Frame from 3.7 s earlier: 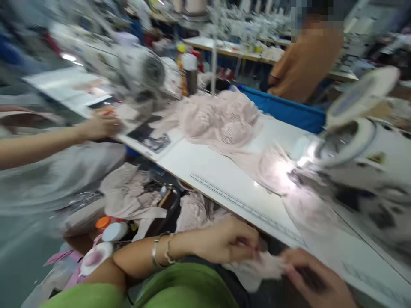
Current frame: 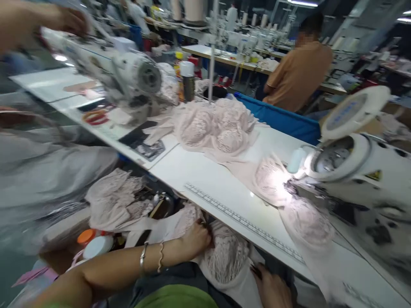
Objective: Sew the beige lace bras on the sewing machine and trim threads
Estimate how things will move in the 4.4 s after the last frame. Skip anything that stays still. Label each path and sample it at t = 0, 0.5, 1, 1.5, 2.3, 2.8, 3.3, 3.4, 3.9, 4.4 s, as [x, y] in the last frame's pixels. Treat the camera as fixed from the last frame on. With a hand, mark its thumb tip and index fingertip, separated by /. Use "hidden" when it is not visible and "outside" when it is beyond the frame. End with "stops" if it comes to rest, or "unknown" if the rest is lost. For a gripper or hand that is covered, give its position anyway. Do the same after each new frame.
beige lace bra: [213, 248] [230, 231] stops
beige lace bra: [286, 203] [283, 195] [282, 195] [281, 195] [282, 196] [280, 195] [272, 193] [272, 194] [273, 190] [269, 181]
black thread snips: [257, 273] [313, 216] [302, 205] [293, 211] [295, 206] [292, 210] [288, 209] [288, 209] [294, 212] [292, 212]
left hand: [207, 239]/[205, 239] [274, 198]/[276, 202] [267, 193]/[272, 199] [267, 184]/[275, 190] [277, 200]/[274, 194] [271, 187]/[278, 191] [273, 181]/[276, 189] [275, 192]/[280, 197] [284, 199]/[282, 203] [278, 185]/[273, 193]
right hand: [258, 271]/[253, 267] [307, 210]/[310, 202] [303, 204]/[294, 196] [303, 213]/[283, 193] [295, 206]/[290, 205] [303, 213]/[285, 193] [300, 210]/[283, 192] [299, 210]/[283, 191] [301, 205]/[284, 198] [299, 205]/[280, 193]

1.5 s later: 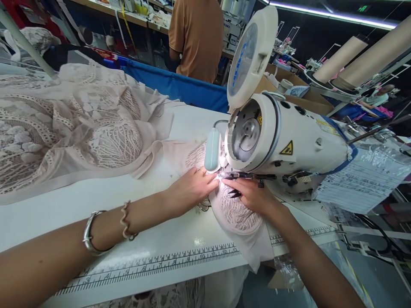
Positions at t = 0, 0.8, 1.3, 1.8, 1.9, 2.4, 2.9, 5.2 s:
beige lace bra: [218, 188] [219, 188] [216, 190] [208, 194] [208, 194] [207, 192] [199, 182] hidden
left hand: [201, 182]/[212, 184] [216, 198]/[212, 189] [205, 186]/[215, 183] [204, 179]/[211, 185] [211, 190]/[218, 190] [221, 196]/[222, 199] [211, 182]/[209, 192] unknown
right hand: [243, 192]/[221, 181] [235, 189]/[231, 190] [243, 193]/[222, 181] [240, 192]/[220, 181] [239, 193]/[220, 181] [239, 189]/[223, 190] [237, 190]/[218, 186] unknown

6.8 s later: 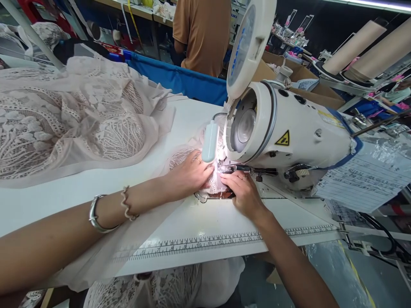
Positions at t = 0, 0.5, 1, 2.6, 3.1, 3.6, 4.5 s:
beige lace bra: [196, 165] [194, 162] [193, 157] [202, 129] stops
beige lace bra: [74, 133] [74, 133] [74, 133] [73, 144] [143, 257] [185, 231] [189, 215]
black thread snips: [232, 196] [238, 202] [235, 197] hidden hidden [226, 227] [203, 214]
left hand: [210, 178]/[212, 175] [212, 191]/[216, 194] [207, 178]/[218, 181] outside/[14, 184] unknown
right hand: [231, 183]/[218, 181] [229, 188]/[228, 197] [236, 186]/[224, 190] unknown

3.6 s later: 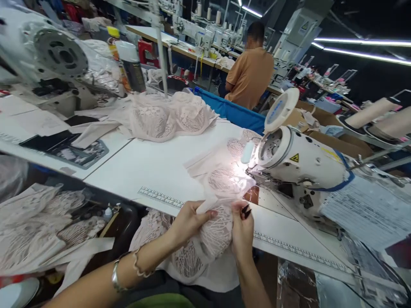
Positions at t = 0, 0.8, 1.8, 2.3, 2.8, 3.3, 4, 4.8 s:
beige lace bra: [217, 205] [216, 200] [227, 209] [243, 212] [238, 215] [240, 214] [240, 214] [241, 210]
black thread snips: [246, 210] [230, 200] [241, 218] [251, 189] [247, 193] [243, 193] [241, 193] [244, 190]
left hand: [223, 216]/[214, 223] [221, 210]/[218, 224] [230, 201]/[233, 203] [240, 186]/[242, 191] [241, 199]/[242, 187] [239, 199]/[241, 187] [240, 198]/[242, 182] unknown
right hand: [234, 202]/[230, 210] [226, 194]/[228, 203] [240, 219]/[235, 223] [246, 186]/[246, 189] [249, 192]/[246, 190] [247, 188]/[243, 182] [247, 189]/[243, 181] [249, 186]/[243, 185]

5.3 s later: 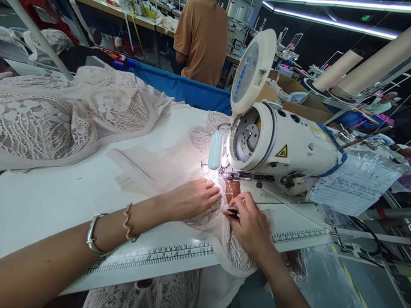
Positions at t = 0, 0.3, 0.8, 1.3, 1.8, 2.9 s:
beige lace bra: [220, 219] [219, 217] [218, 208] [219, 204] [220, 199] [220, 192]
black thread snips: [232, 212] [236, 215] [230, 199] [232, 197] [233, 193] [233, 193]
right hand: [228, 205]/[229, 208] [235, 207]/[234, 211] [238, 200]/[221, 180] [238, 196]/[220, 183] [237, 190]/[225, 183] [242, 190]/[223, 183]

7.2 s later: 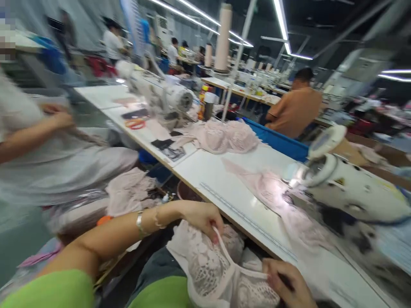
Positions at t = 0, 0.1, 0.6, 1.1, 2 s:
beige lace bra: [228, 275] [240, 281] [249, 277] [249, 276] [245, 280]
black thread snips: hidden [298, 286] [297, 272] stops
left hand: [222, 252]/[218, 248] [229, 242]/[220, 240] [245, 223]/[229, 225] [246, 222]/[230, 226] [240, 222]/[224, 226]

